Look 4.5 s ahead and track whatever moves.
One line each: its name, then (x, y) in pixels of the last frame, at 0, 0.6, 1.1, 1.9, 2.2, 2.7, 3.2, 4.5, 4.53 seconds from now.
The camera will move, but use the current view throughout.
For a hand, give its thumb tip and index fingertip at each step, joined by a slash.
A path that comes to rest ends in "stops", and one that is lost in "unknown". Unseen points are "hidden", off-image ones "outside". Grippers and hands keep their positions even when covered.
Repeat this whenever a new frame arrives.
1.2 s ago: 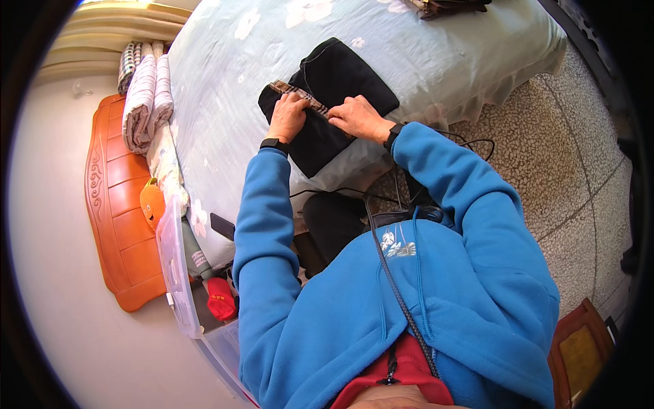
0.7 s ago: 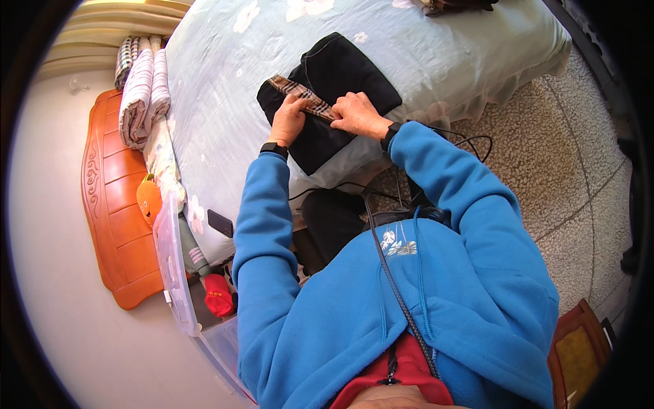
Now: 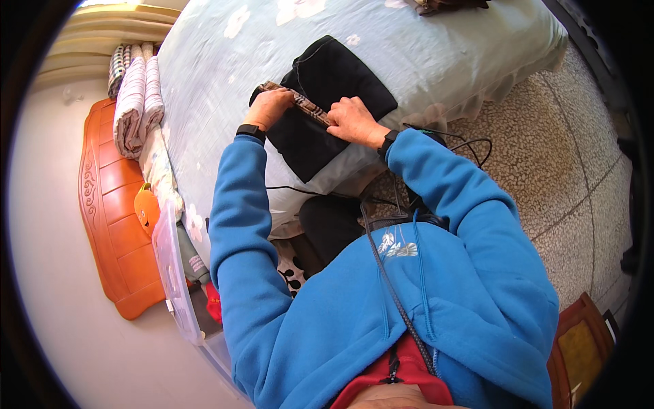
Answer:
left hand: (290, 103)/(291, 101) (276, 96)/(276, 95) (276, 94)/(271, 90) (277, 85)/(274, 83) (281, 93)/(278, 90) (337, 137)/(330, 126) (332, 133)/(314, 114) (313, 101)/(309, 94) (313, 100)/(308, 91)
right hand: (331, 128)/(335, 127) (332, 130)/(334, 129) (330, 132)/(337, 128) (330, 133)/(337, 127) (328, 115)/(331, 115) (333, 114)/(330, 113) (335, 116)/(333, 116) (316, 90)/(308, 78) (315, 90)/(307, 78)

